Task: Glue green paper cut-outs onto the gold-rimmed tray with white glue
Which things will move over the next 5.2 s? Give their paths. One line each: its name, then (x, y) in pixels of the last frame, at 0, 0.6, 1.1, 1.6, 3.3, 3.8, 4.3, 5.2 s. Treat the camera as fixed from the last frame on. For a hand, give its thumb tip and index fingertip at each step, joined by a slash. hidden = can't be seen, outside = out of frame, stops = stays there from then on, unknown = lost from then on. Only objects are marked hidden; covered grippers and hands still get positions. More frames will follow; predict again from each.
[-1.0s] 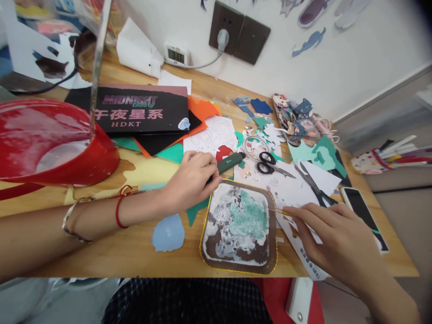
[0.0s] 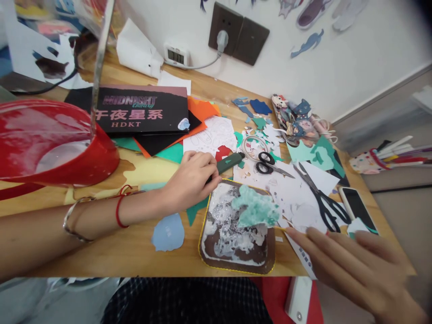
yellow tweezers: (281, 217) (275, 219) (283, 208) (275, 203) (233, 90) (273, 97) (290, 183) (342, 86)
light mint-green paper cut-out: (247, 217) (249, 214) (251, 213) (251, 218) (220, 86) (223, 89) stops

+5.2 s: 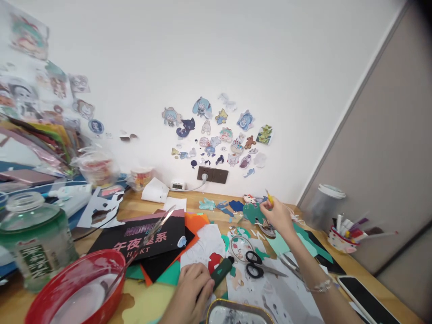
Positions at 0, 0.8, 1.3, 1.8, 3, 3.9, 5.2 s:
yellow tweezers: (270, 199) (251, 205) (253, 204) (253, 203) (235, 220) (245, 208) (266, 213)
dark green paper cut-out: (254, 213) (223, 222) (229, 227) (230, 230) (211, 220) (218, 216) (213, 204)
white paper cut-out: hidden hidden hidden hidden (214, 214) (225, 213) (240, 202)
left hand: (213, 280)/(210, 297) (218, 220)/(207, 210) (209, 214)/(210, 228) (220, 224)/(215, 216) (211, 210)/(209, 224) (214, 216)/(212, 229) (202, 210)/(203, 223)
right hand: (260, 203)/(265, 205) (235, 210)/(245, 218) (239, 211)/(252, 214) (240, 211)/(251, 215) (223, 228)/(228, 228) (230, 214)/(242, 214) (250, 209)/(258, 216)

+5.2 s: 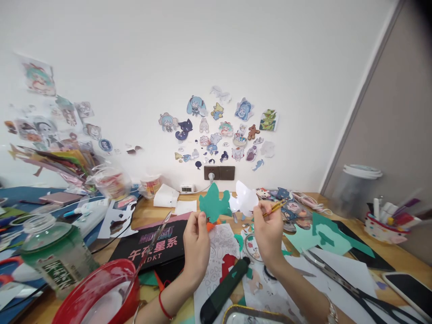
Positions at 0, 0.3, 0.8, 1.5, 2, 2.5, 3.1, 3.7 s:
yellow tweezers: (275, 208) (283, 202) (246, 210) (245, 210) (242, 213) (256, 210) (289, 193) (246, 214)
dark green paper cut-out: (215, 204) (207, 205) (216, 210) (219, 214) (218, 221) (218, 212) (218, 218) (229, 220)
white paper cut-out: (244, 199) (232, 211) (232, 209) (231, 216) (230, 215) (239, 225) (260, 204) hidden
left hand: (203, 213)/(206, 225) (199, 210)/(202, 223) (209, 214)/(210, 228) (215, 216)/(215, 227) (217, 221)/(219, 223) (208, 219)/(214, 219) (206, 219)/(210, 226) (213, 216)/(217, 230)
right hand: (257, 206)/(266, 213) (265, 199)/(275, 206) (238, 222)/(244, 217) (232, 226)/(235, 210) (233, 227)/(237, 217) (242, 219)/(250, 223) (262, 201)/(277, 203) (237, 219)/(238, 217)

